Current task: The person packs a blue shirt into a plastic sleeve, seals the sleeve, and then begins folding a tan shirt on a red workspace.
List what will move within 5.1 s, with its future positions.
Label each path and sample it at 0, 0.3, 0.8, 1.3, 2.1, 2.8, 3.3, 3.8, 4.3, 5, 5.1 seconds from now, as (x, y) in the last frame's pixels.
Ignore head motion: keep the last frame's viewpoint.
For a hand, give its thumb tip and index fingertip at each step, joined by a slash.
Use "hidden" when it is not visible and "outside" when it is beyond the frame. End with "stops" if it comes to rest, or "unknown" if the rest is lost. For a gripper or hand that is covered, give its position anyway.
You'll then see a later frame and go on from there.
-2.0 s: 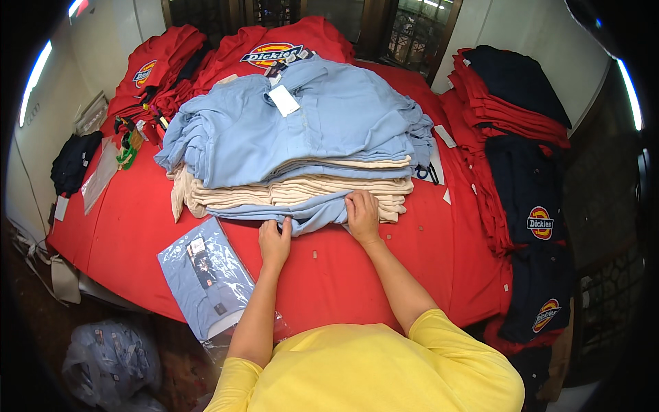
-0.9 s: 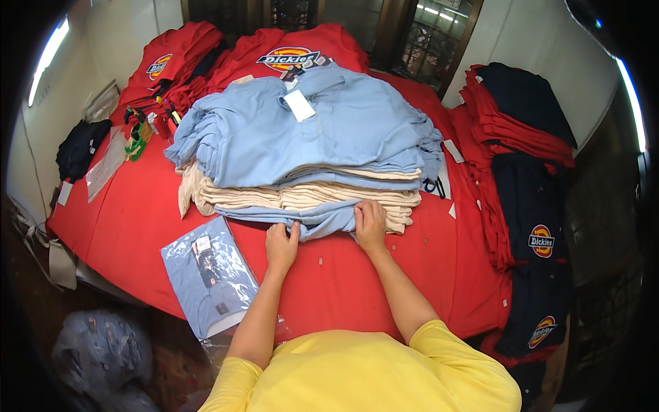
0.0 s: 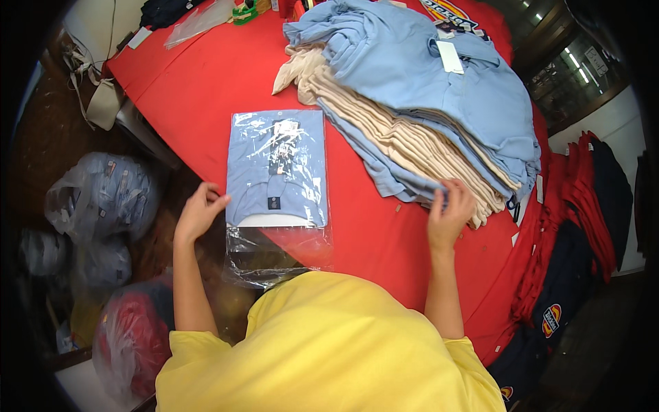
blue shirt in clear plastic sleeve: (277, 168) (282, 167) (280, 163) (282, 164) (279, 172) (273, 181) (284, 188) (272, 182) (333, 193) (272, 129) (262, 149)
left hand: (233, 195)/(223, 186) (250, 220)/(241, 201) (249, 218)/(234, 194) (250, 226)/(233, 198) (321, 241)/(322, 217) (205, 214)/(216, 201) (239, 236)/(241, 232) (232, 203)/(235, 191) (334, 271)/(339, 247) (253, 205)/(234, 173) (237, 203)/(221, 169)
right hand: (437, 191)/(441, 183) (329, 215)/(341, 209) (331, 212)/(343, 197) (339, 221)/(345, 207) (330, 227)/(336, 217) (309, 231)/(314, 206) (325, 266)/(313, 255) (323, 219)/(311, 206) (400, 209)/(383, 205) (254, 187)/(252, 166) (242, 181)/(245, 157)

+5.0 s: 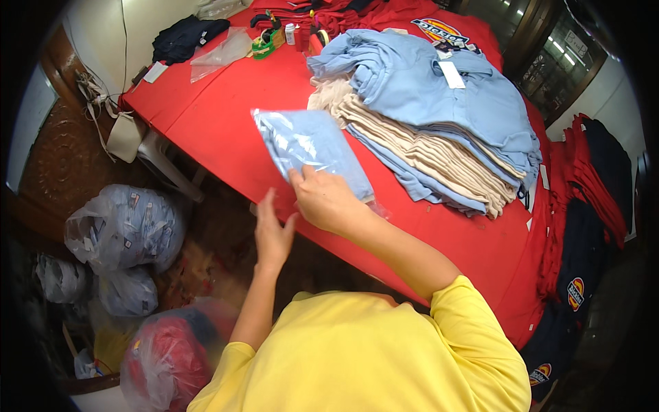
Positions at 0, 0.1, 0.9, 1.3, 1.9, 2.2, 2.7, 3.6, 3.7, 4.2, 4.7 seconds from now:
blue shirt in clear plastic sleeve: (314, 152) (304, 171) (290, 172) (295, 160) (299, 161) (299, 160) (298, 160) (298, 172) stops
left hand: (299, 222)/(280, 194) (282, 223)/(266, 192) (294, 249)/(303, 225) (286, 225)/(301, 203) (324, 200)/(335, 189) (326, 202)/(336, 189) (324, 211)/(336, 194) (289, 255)/(302, 236) (294, 252)/(305, 235) (277, 211)/(279, 211) (263, 188)/(264, 197)
right hand: (305, 202)/(301, 185) (291, 199)/(290, 179) (284, 164)/(288, 136) (314, 201)/(311, 184) (321, 227)/(319, 217) (327, 238)/(322, 230) (356, 184)/(347, 167) (375, 190)/(356, 182) (390, 217)/(370, 208) (352, 178)/(351, 180) (338, 160)/(343, 161)

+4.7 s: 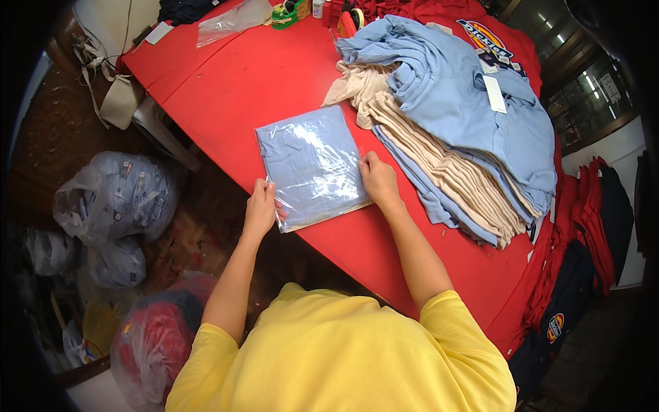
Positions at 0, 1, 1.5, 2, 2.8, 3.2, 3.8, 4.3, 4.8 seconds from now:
blue shirt in clear plastic sleeve: (313, 168) (312, 161) (309, 178) (288, 165) (346, 187) (346, 194) (346, 190) (351, 192) (274, 88)
left hand: (273, 184)/(273, 192) (301, 193)/(302, 165) (296, 217)/(301, 188) (195, 147)/(206, 136) (309, 111)/(311, 99) (345, 71)/(345, 56) (343, 58)/(331, 41) (249, 64)/(231, 58) (177, 164)/(184, 175)
right hand: (360, 162)/(366, 164) (311, 173)/(324, 140) (341, 169)/(348, 151) (336, 159)/(324, 155) (402, 186)/(387, 183) (390, 199)/(388, 202) (392, 194)/(387, 196) (394, 194)/(389, 195) (314, 81)/(305, 85)

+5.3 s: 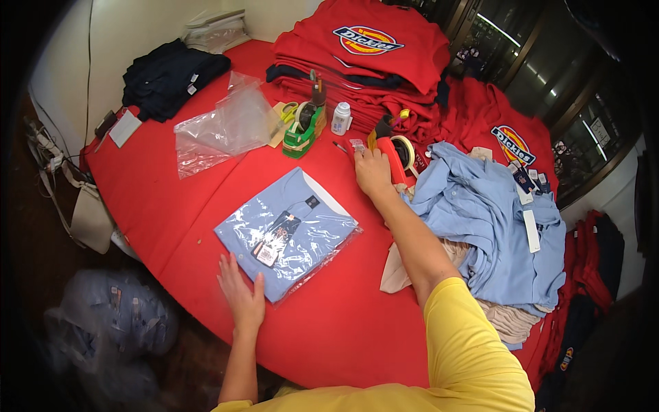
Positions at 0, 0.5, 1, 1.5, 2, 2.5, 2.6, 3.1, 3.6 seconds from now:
blue shirt in clear plastic sleeve: (287, 233) (303, 223) (321, 196) (339, 207) stops
small red glue bottle: (358, 148) (361, 140) (363, 132) stops
left hand: (259, 280)/(235, 259) (293, 288)/(271, 252) (307, 259)/(284, 226) (187, 291)/(162, 286) (256, 331)/(235, 316) (383, 370)/(380, 351) (383, 372)/(380, 354) (385, 380)/(378, 367) outside
right hand: (358, 163)/(359, 152) (358, 130)/(355, 123) (358, 247)/(369, 227) (261, 396)/(243, 378) (474, 373)/(490, 362) (503, 359)/(516, 350) (513, 362)/(522, 357) (513, 367)/(514, 365) (460, 315)/(470, 304)

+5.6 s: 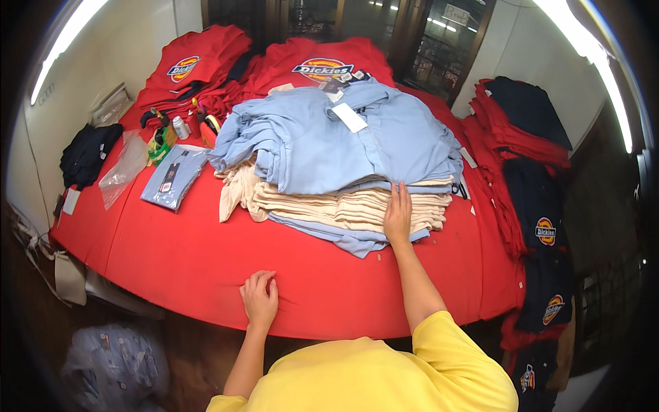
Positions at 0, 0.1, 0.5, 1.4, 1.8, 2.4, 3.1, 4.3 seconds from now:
stack of light blue shirts: (340, 139) (340, 139) (332, 139) (346, 127) (383, 168) (386, 139) (333, 74) (324, 109)
stack of tan shirts: (335, 208) (335, 208) (335, 208) (335, 208) (335, 208) (335, 208) (335, 208) (346, 178)
left hand: (272, 284)/(272, 277) (273, 284)/(274, 277) (267, 288)/(269, 282) (400, 209)/(399, 198) (333, 202)/(333, 201) (330, 116)/(330, 118) (275, 89)/(266, 83) (312, 250)/(310, 262)
right hand: (391, 203)/(394, 185) (392, 207)/(397, 191) (438, 154)/(428, 167) (445, 91)/(440, 91) (482, 158)/(467, 143) (499, 156)/(491, 142) (407, 84)/(408, 78) (436, 186)/(418, 194)

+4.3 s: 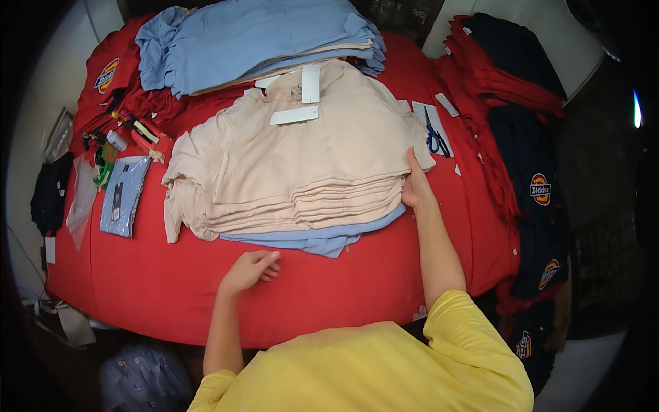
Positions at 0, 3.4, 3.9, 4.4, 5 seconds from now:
stack of tan shirts: (299, 154) (252, 28) stops
right hand: (412, 149)/(391, 157) (393, 206)/(393, 202) (401, 205)/(400, 204) (406, 204)/(407, 205) (410, 207)/(411, 208)

